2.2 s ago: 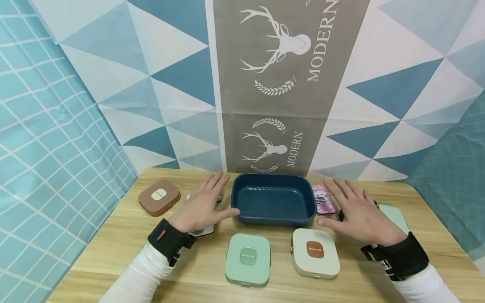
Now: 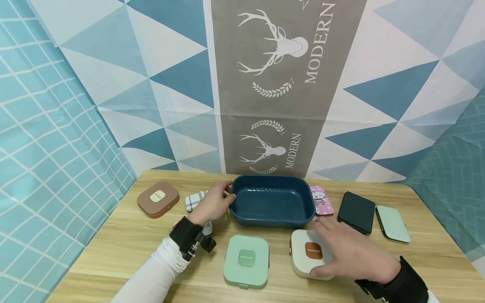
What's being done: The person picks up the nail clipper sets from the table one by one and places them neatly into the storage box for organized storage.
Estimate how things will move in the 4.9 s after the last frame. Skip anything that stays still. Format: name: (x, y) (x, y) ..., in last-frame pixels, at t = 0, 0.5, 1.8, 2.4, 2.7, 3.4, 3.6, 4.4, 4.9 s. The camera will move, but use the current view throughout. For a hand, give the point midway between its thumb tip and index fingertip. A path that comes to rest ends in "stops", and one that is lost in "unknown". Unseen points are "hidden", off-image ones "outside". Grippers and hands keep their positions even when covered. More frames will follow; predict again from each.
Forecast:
cream case with brown label: (313, 253) (313, 253) (313, 253) (313, 253) (313, 253) (314, 251) (314, 249) (311, 228) (308, 216)
right hand: (305, 252) (302, 259) (299, 259) (299, 259) (301, 258) (303, 252) (304, 250) (302, 231) (298, 218)

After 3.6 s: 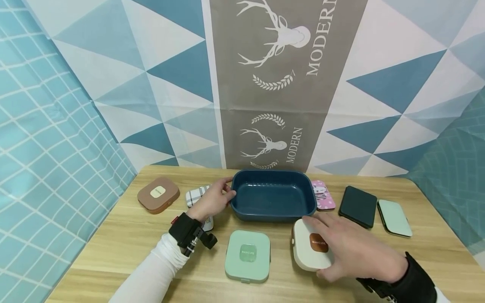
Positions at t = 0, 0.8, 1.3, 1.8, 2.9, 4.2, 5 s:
cream case with brown label: (316, 245) (313, 224) (310, 212) (304, 202) (294, 188) (289, 192) (289, 195)
right hand: (306, 246) (303, 226) (299, 214) (295, 204) (285, 189) (280, 194) (281, 197)

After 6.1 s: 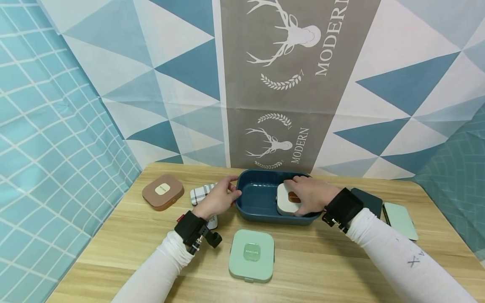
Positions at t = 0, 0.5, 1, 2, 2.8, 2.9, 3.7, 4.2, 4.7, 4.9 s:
right hand: (285, 200) (285, 201) (285, 202) (285, 202) (287, 198) (289, 196) (300, 190) (309, 183) (321, 184) (326, 185)

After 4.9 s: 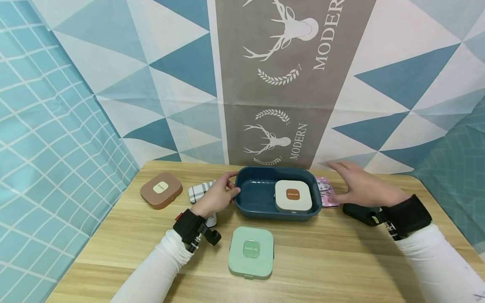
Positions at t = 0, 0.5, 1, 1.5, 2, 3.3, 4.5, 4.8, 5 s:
dark green case: (361, 211) (361, 211) (361, 211) (362, 205) (362, 205) (362, 204) (361, 196) (360, 194) (358, 192)
right hand: (325, 181) (336, 186) (348, 193) (352, 199) (353, 203) (352, 203) (351, 193) (350, 191) (349, 189)

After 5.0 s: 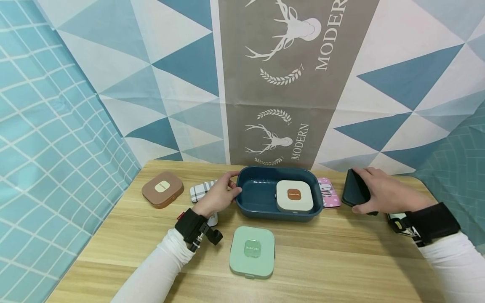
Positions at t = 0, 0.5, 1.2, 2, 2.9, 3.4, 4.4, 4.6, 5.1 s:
dark green case: (360, 192) (357, 188) (348, 183) (337, 180) (321, 178) (312, 177) (295, 178) (293, 178) (286, 180)
right hand: (350, 190) (346, 185) (339, 180) (325, 178) (312, 176) (303, 176) (285, 176) (282, 176) (273, 178)

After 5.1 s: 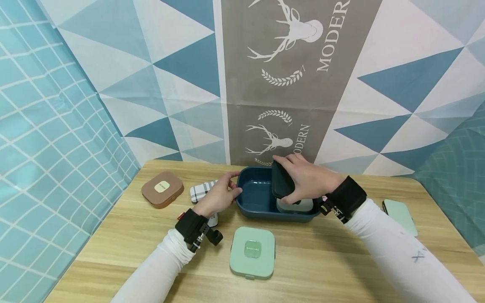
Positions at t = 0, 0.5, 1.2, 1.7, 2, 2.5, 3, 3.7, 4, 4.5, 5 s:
dark green case: (286, 180) (277, 182) (264, 187) (261, 188) (260, 189) (258, 190) stops
right hand: (274, 179) (264, 180) (253, 184) (248, 186) (247, 188) (245, 189) (244, 191) (245, 192) (247, 194) (249, 196) (249, 197)

